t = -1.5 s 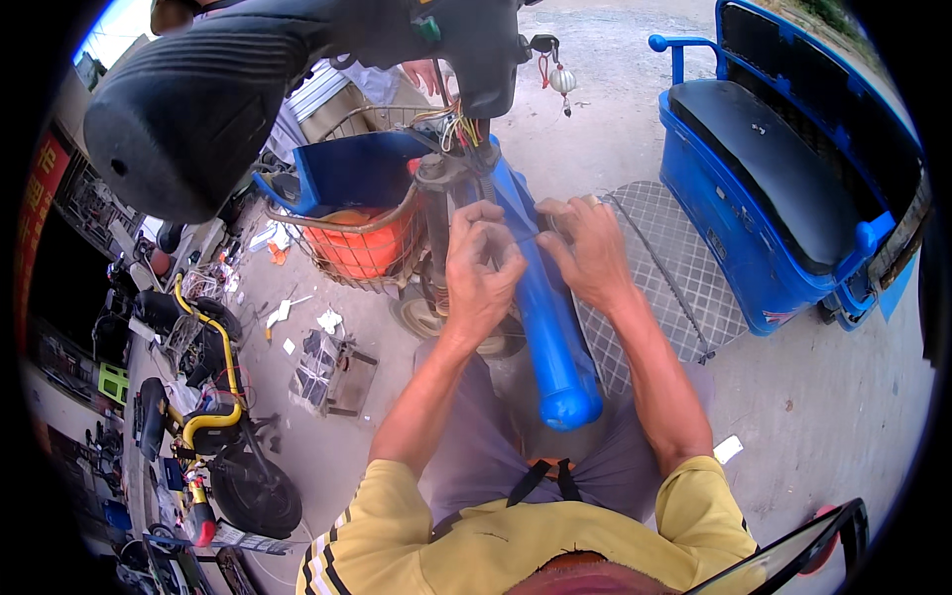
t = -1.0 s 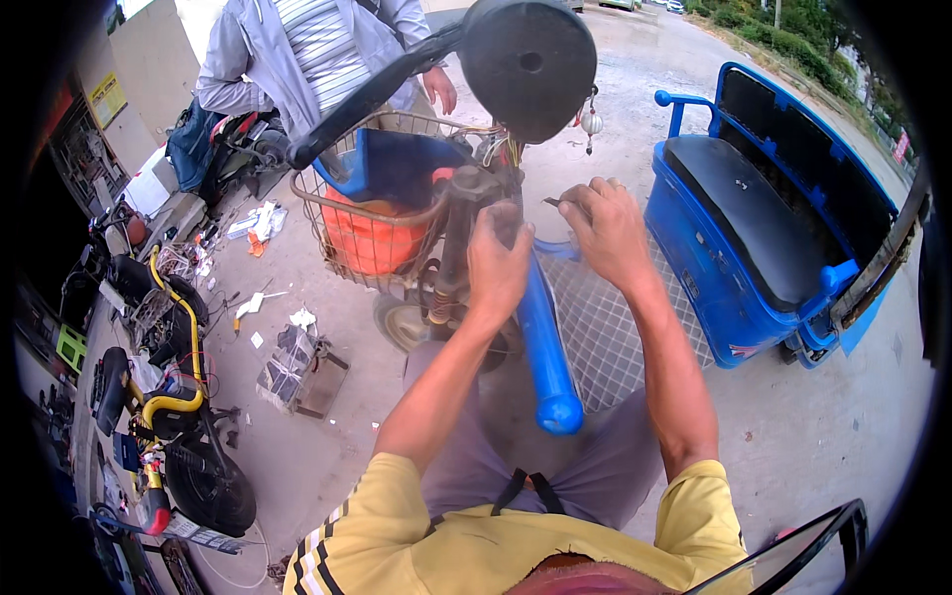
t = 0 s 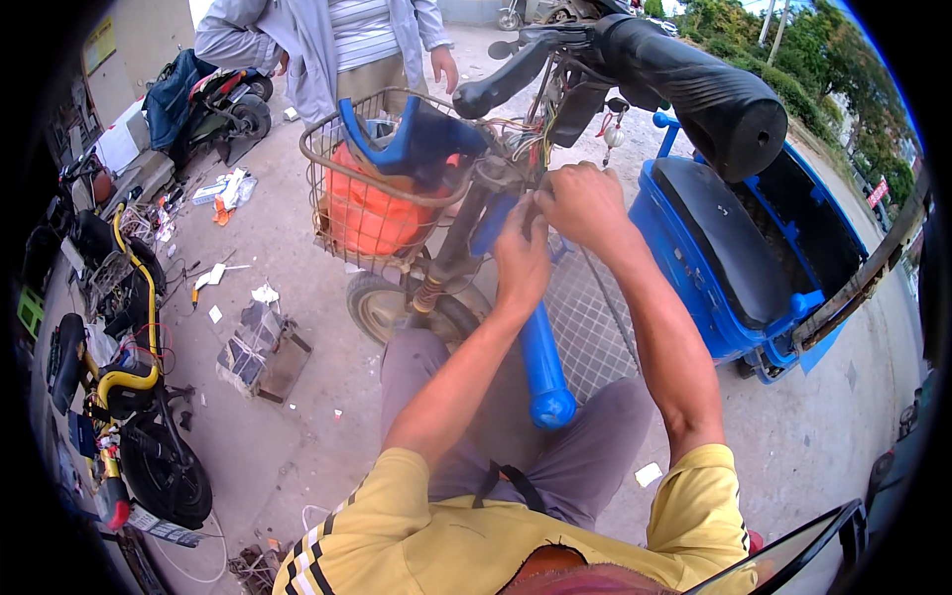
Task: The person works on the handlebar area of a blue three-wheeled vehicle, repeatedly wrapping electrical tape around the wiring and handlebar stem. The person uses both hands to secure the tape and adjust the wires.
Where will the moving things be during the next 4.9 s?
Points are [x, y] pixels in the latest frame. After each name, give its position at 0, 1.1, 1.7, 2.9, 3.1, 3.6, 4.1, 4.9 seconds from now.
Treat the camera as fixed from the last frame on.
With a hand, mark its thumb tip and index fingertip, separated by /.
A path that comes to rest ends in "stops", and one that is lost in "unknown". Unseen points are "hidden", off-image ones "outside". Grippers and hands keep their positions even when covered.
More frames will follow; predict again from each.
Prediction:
black electrical tape roll: [549, 183] [556, 195] [544, 172] [563, 180] [570, 180] [563, 178] [546, 196] [535, 208]
left hand: [538, 214]/[531, 194] [534, 187]/[521, 197] [533, 189]/[518, 200] [533, 187]/[522, 201] [532, 187]/[525, 201] [532, 189]/[524, 201] [524, 202]/[528, 186] [521, 219]/[517, 183]
right hand: [545, 196]/[553, 195] [548, 209]/[549, 196] [557, 194]/[545, 178] [552, 194]/[558, 189] [559, 192]/[565, 187] [559, 189]/[560, 184] [539, 201]/[535, 194] [533, 212]/[533, 206]

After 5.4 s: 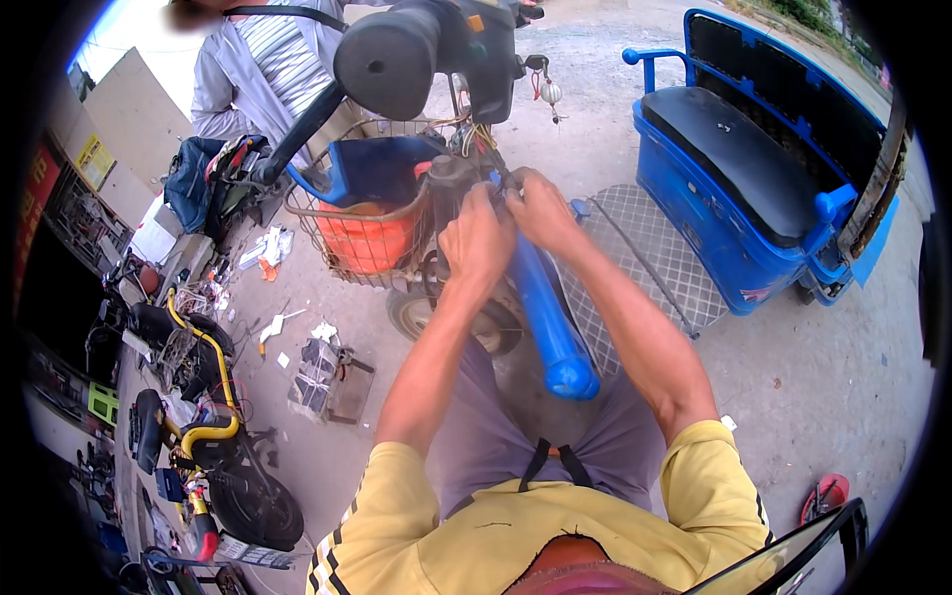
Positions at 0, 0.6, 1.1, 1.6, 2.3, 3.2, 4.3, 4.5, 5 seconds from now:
black electrical tape roll: [512, 183] [516, 183] [537, 164] [542, 160] [534, 173] [516, 174] [513, 176] [514, 175] [517, 183]
left hand: [500, 209]/[485, 189] [474, 186]/[459, 171] [495, 192]/[480, 170] [499, 177]/[494, 170] [504, 170]/[495, 177] [499, 178]/[487, 172] [500, 205]/[495, 188] [500, 213]/[491, 192] [496, 207]/[472, 197]
right hand: [511, 189]/[515, 181] [506, 191]/[509, 170] [526, 161]/[522, 146] [535, 165]/[529, 151] [517, 179]/[526, 161] [505, 190]/[505, 162] [511, 195]/[505, 171] stops

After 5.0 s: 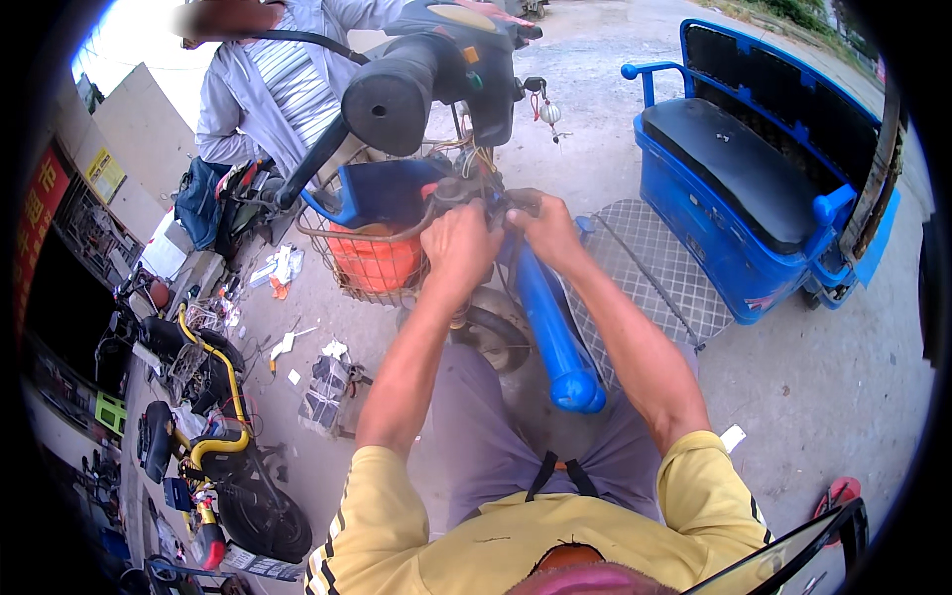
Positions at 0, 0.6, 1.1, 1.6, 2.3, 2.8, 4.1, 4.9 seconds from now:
black electrical tape roll: [521, 204] [518, 166] [524, 171] [529, 187] [521, 200] [520, 200] [518, 174] [542, 185]
left hand: [500, 227]/[477, 218] [512, 179]/[498, 168] [505, 198]/[495, 184] [505, 193]/[490, 195] [504, 193]/[490, 193] [509, 220]/[492, 203] [506, 187]/[486, 169] [504, 191]/[502, 203]
right hand: [510, 214]/[508, 196] [512, 187]/[514, 161] [533, 175]/[530, 155] [527, 192]/[529, 187] [510, 214]/[529, 175] [514, 209]/[513, 196] [514, 188]/[515, 162] [540, 196]/[536, 180]

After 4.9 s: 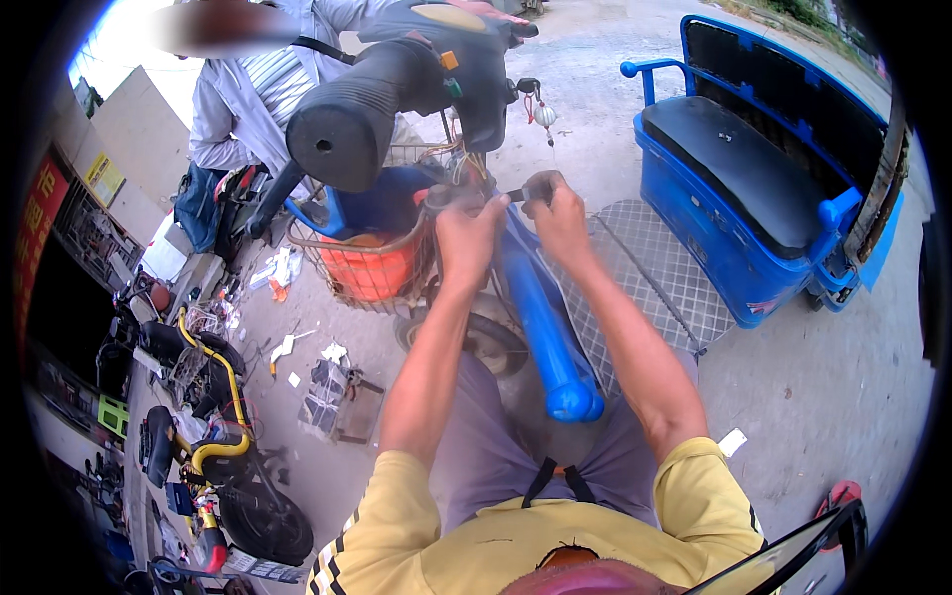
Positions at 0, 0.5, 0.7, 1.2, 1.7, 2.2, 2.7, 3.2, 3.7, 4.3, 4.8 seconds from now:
black electrical tape roll: [537, 189] [501, 187] [497, 182] [508, 210] [512, 209] [515, 205] [518, 175] [519, 172] [514, 192] [515, 196] [509, 199]
left hand: [497, 196]/[496, 208] [491, 198]/[475, 198] [492, 197]/[472, 199] [491, 220]/[488, 208] [501, 226]/[484, 217] [484, 213]/[458, 208] [507, 188]/[488, 170] [491, 196]/[493, 194] [491, 191]/[482, 200] [494, 193]/[487, 196] [496, 219]/[483, 192]
right hand: [534, 200]/[531, 183] [505, 212]/[518, 187] [497, 228]/[502, 194] [498, 221]/[505, 199] [507, 219]/[508, 198] [503, 217]/[505, 200] [514, 194]/[517, 175] [528, 173]/[524, 153] [505, 202]/[506, 202] [499, 221]/[528, 176] [504, 220]/[515, 184]

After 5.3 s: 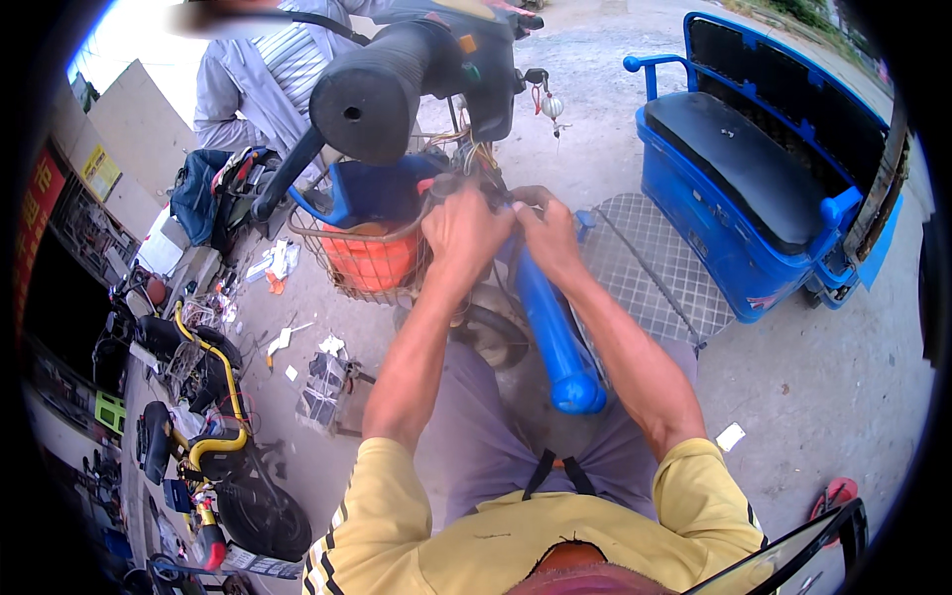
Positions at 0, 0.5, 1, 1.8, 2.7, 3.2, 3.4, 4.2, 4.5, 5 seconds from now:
black electrical tape roll: [525, 202] [513, 204] [519, 165] [502, 172] [522, 202] [519, 207] [515, 209] [537, 155] [538, 163] [514, 181]
left hand: [508, 208]/[481, 196] [483, 199]/[456, 181] [488, 176]/[476, 163] [497, 180]/[484, 191] [498, 204]/[480, 191] [481, 198]/[461, 175] [472, 187]/[466, 157] [496, 184]/[494, 178] [502, 178]/[492, 185] [495, 179]/[482, 187]
right hand: [517, 205]/[514, 197] [505, 205]/[501, 198] [524, 174]/[522, 154] [516, 200]/[526, 171] [511, 204]/[504, 199] [508, 206]/[504, 203] [504, 206]/[500, 202] [541, 164]/[533, 143] [533, 171]/[532, 155] [515, 199]/[539, 170]

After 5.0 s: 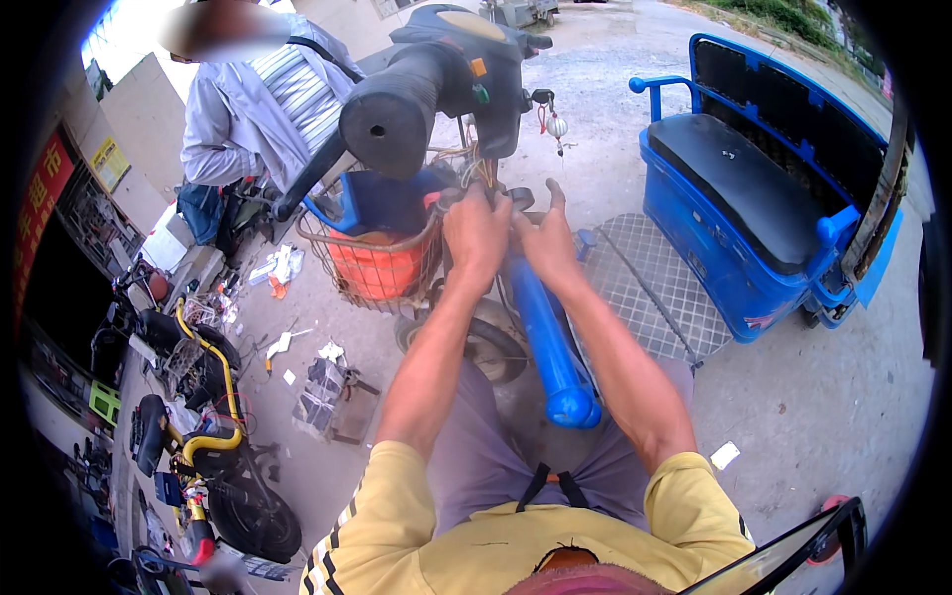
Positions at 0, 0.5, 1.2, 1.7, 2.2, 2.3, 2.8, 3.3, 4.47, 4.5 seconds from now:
black electrical tape roll: [519, 198] [519, 204] [522, 209] [525, 171] [542, 169] [537, 172] [512, 206] [521, 201] [533, 173] [537, 173]
left hand: [501, 195]/[488, 202] [496, 213]/[488, 198] [474, 208]/[451, 197] [513, 178]/[492, 156] [505, 187]/[504, 191] [504, 184]/[503, 192] [487, 199]/[492, 195] [505, 214]/[480, 211] [497, 198]/[498, 188] [501, 200]/[506, 193]
right hand: [519, 215]/[544, 187] [509, 217]/[502, 202] [508, 219]/[507, 203] [522, 187]/[520, 164] [540, 176]/[539, 160] [535, 179]/[536, 166] [505, 216]/[493, 227] [513, 206]/[507, 196] [534, 183]/[535, 161] [536, 183]/[538, 161]

